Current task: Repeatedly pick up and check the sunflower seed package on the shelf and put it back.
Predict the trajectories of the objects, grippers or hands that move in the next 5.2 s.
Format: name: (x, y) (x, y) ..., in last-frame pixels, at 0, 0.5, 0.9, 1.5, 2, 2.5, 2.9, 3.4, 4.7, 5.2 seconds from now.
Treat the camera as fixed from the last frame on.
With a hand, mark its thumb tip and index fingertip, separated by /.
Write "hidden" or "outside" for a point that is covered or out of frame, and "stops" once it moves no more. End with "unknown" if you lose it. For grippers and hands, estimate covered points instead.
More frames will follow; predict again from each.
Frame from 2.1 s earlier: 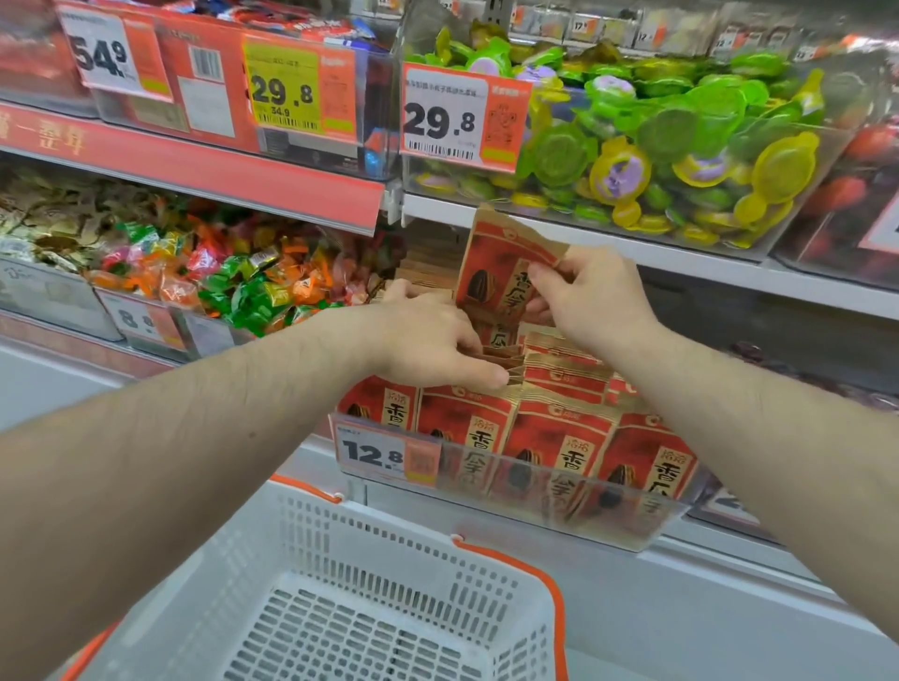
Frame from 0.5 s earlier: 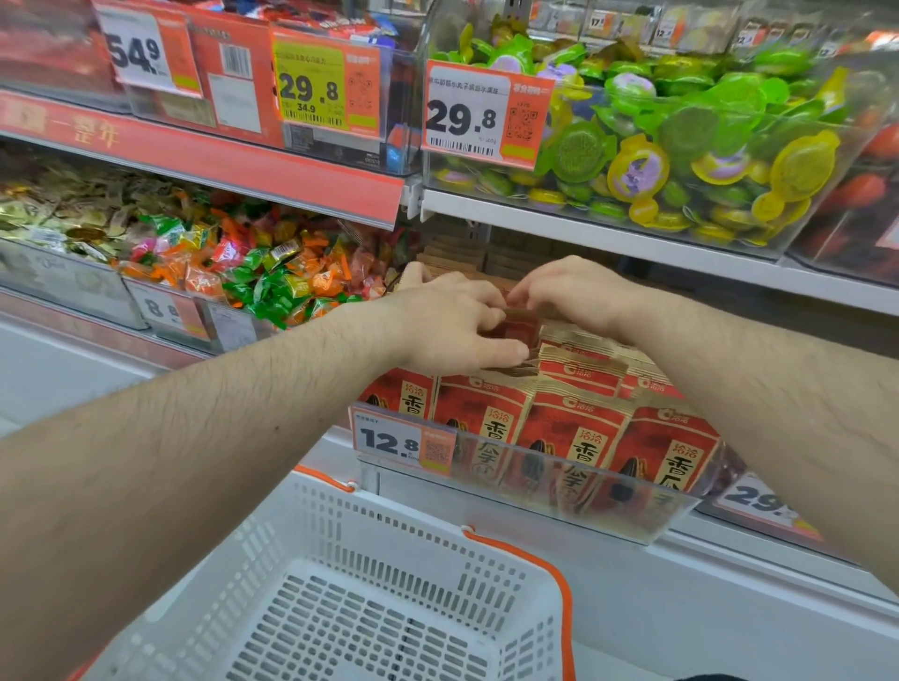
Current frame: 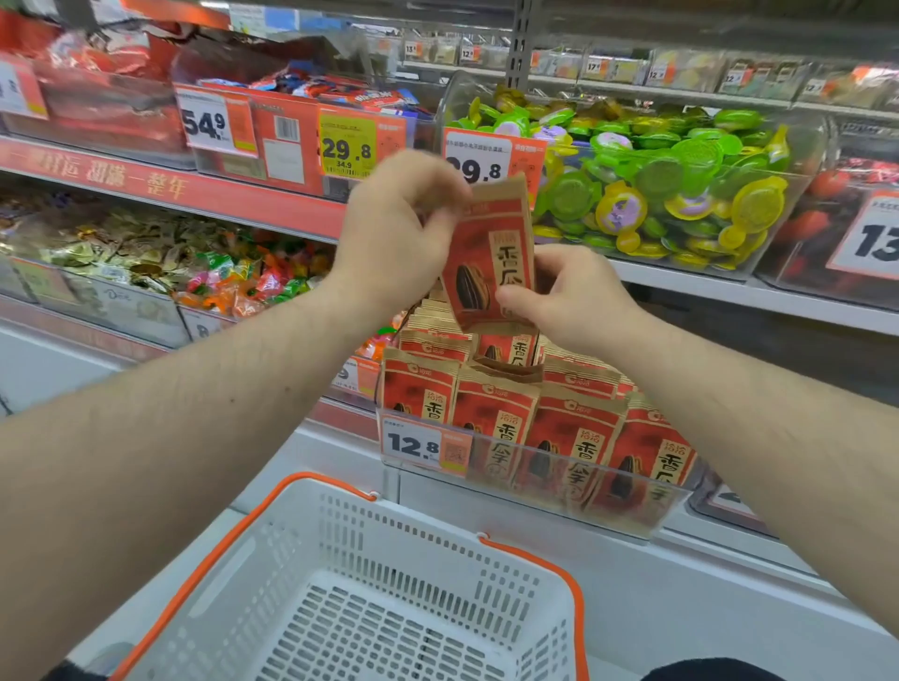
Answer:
red sunflower seed packet: (490, 258) (399, 399) (371, 484) (365, 487) (363, 493) (366, 531) (361, 514) (376, 474) (367, 440) (343, 480)
left hand: (450, 202)/(463, 194) (374, 316)/(384, 333) (343, 414)/(344, 426) (332, 475)/(343, 465) (332, 471)/(339, 466) (349, 461)/(348, 484) (340, 447)/(345, 470) (351, 471)/(359, 475) (338, 496)/(363, 467) (369, 482)/(362, 473)
right hand: (493, 289)/(489, 276) (419, 361)/(414, 370) (398, 409)/(397, 447) (401, 472)/(380, 467) (399, 465)/(383, 477) (409, 445)/(399, 476) (395, 450)/(381, 485) (401, 454)/(396, 491) (399, 528)/(380, 489) (347, 544)/(352, 514)

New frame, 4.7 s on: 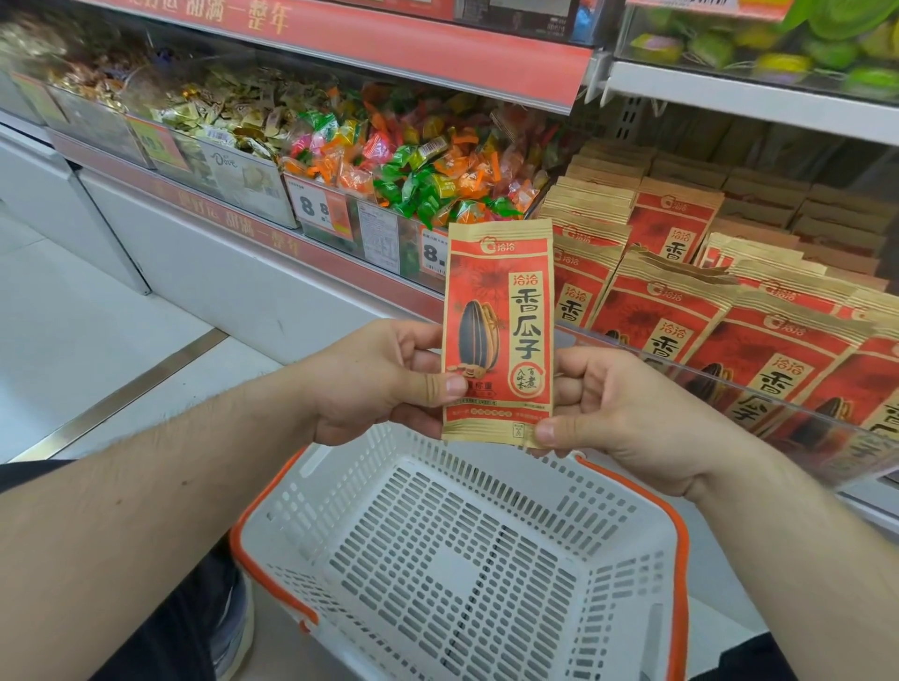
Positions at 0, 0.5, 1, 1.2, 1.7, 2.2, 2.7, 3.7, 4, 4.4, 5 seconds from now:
red sunflower seed packet: (499, 333) (465, 374) (480, 430) (480, 431) (494, 433) (475, 388) (480, 390) (480, 393) (489, 407) (493, 417) (491, 393)
left hand: (466, 390)/(490, 363) (498, 380)/(481, 371) (497, 446)/(501, 422) (505, 421)/(511, 413) (501, 411)/(521, 433) (477, 358)/(489, 385) (478, 364)/(487, 383) (473, 339)/(506, 368) (476, 357)/(510, 377) (472, 350)/(505, 361) (472, 350)/(502, 360)
right hand: (532, 436)/(505, 390) (467, 442)/(473, 412) (508, 383)/(515, 425) (511, 386)/(515, 431) (518, 374)/(519, 415) (481, 439)/(522, 470) (496, 438)/(516, 478) (489, 402)/(492, 386) (546, 344)/(535, 377) (537, 351)/(536, 390) (523, 371)/(510, 384)

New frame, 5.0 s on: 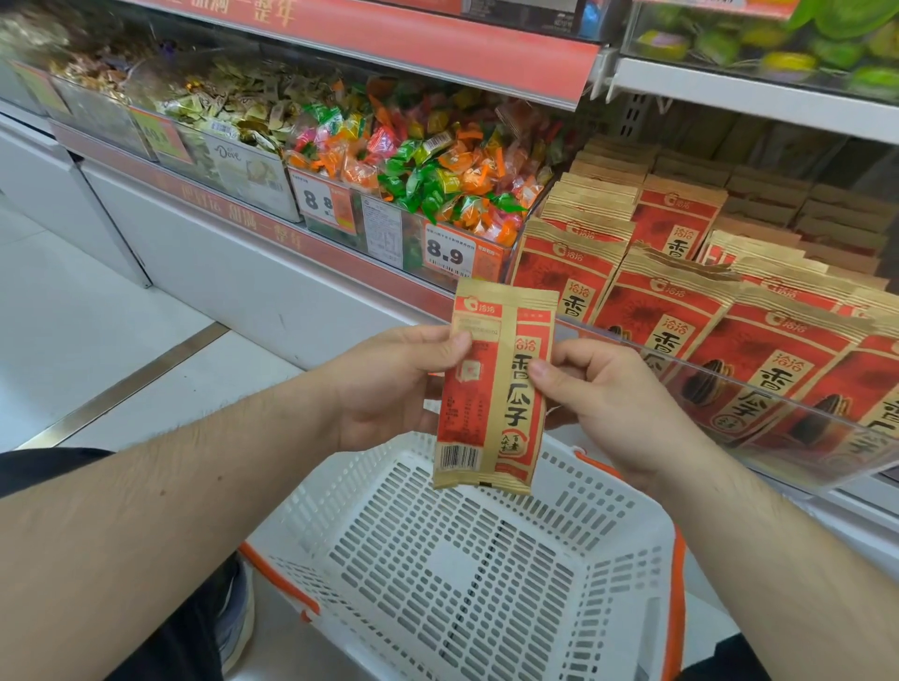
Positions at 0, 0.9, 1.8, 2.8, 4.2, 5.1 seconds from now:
red sunflower seed packet: (494, 386) (488, 359) (470, 402) (487, 443) (492, 381) (518, 408)
left hand: (477, 343)/(506, 354) (467, 353)/(494, 349) (490, 405)/(488, 378) (504, 389)/(514, 429) (464, 332)/(504, 337) (494, 339)/(519, 357)
right hand: (526, 366)/(514, 378) (514, 431)/(500, 388) (491, 390)/(493, 414) (505, 374)/(501, 414) (489, 418)/(492, 394) (551, 379)/(541, 378)

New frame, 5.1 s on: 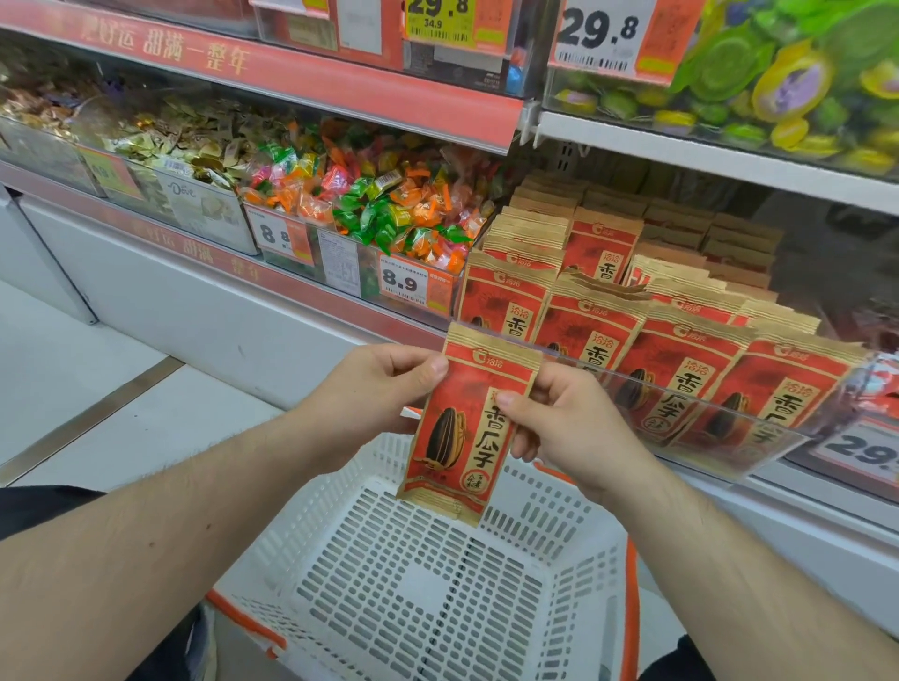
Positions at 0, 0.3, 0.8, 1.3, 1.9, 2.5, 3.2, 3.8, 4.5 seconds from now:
red sunflower seed packet: (469, 423) (506, 390) (656, 245) (663, 195) (600, 256) (599, 254) (605, 245) (620, 269) (595, 262)
red sunflower seed packet: hidden hidden hidden hidden hidden hidden hidden (584, 180) (465, 333)
left hand: (444, 361)/(468, 376) (479, 347)/(494, 353) (586, 210)/(576, 214) (613, 281)/(586, 285) (619, 306)/(573, 296) (618, 311)/(584, 271) (579, 286)/(574, 293) (517, 127)/(547, 116) (418, 254)/(398, 244)
right hand: (499, 394)/(489, 393) (553, 366)/(543, 371) (715, 241)/(700, 237) (711, 195)/(702, 201) (634, 223)/(614, 213) (629, 225)/(615, 225) (601, 221)/(610, 256) (631, 199)/(617, 227) (506, 260)/(494, 281)

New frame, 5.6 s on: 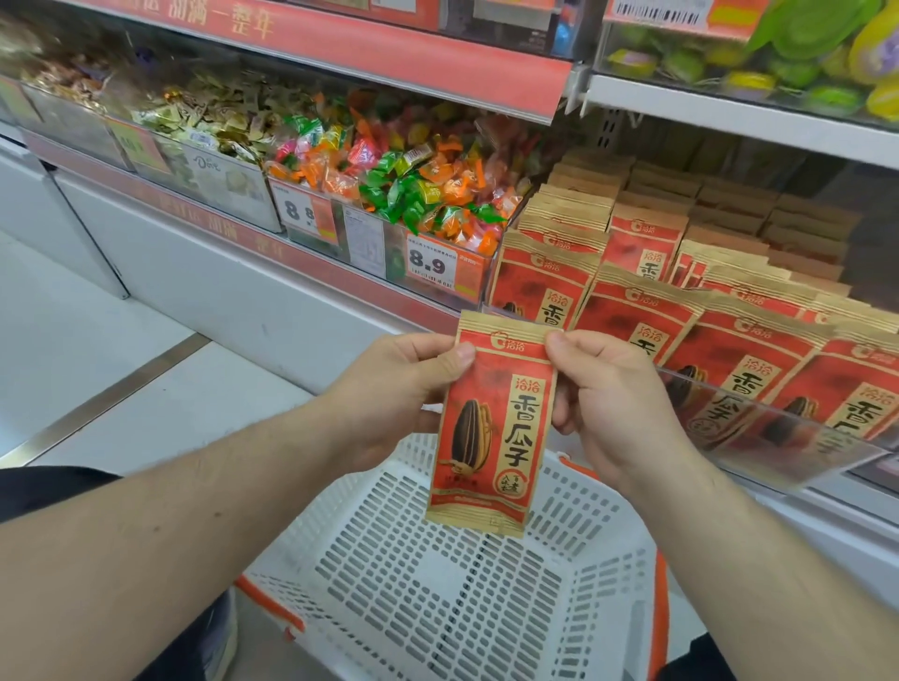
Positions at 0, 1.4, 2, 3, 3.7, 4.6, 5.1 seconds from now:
red sunflower seed packet: (493, 423) (503, 368) (490, 348) (461, 402) (482, 452) (465, 394) (464, 395)
left hand: (479, 351)/(499, 368) (481, 377)/(502, 369) (473, 403)/(493, 352) (498, 420)/(478, 389) (490, 392)/(503, 445) (452, 336)/(468, 383) (453, 334)/(467, 381)
right hand: (547, 333)/(535, 369) (534, 353)/(519, 392) (526, 423)/(507, 406) (473, 448)/(479, 427) (499, 388)/(501, 421) (490, 447)/(526, 474) (488, 454)/(514, 477)

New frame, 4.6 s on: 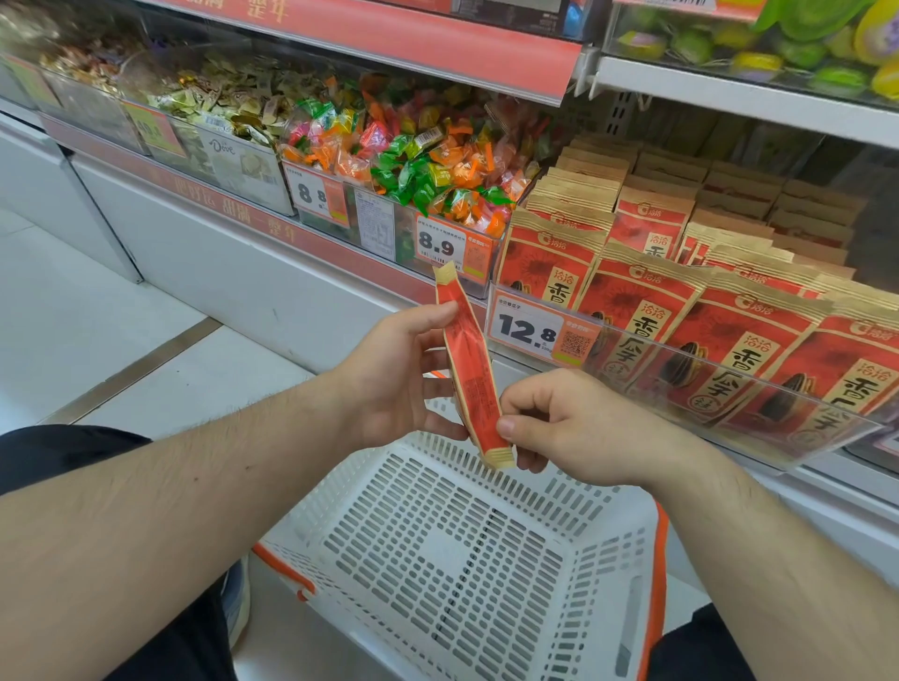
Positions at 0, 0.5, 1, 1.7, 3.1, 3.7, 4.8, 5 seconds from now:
red sunflower seed packet: (472, 366) (471, 367) (474, 369) (475, 365) (499, 377) (506, 369) (500, 405) (499, 405)
left hand: (461, 310)/(475, 356) (462, 309)/(474, 353) (494, 331)/(496, 359) (484, 357)/(485, 347) (472, 363)/(488, 352) (477, 350)/(459, 351) (478, 339)/(476, 339) (480, 338)/(474, 340)
right hand: (496, 416)/(530, 442) (494, 423)/(518, 445) (455, 390)/(478, 377) (454, 396)/(467, 387) (457, 391)/(517, 343) (510, 349)/(509, 339) (549, 314)/(509, 346) (550, 315)/(510, 352)

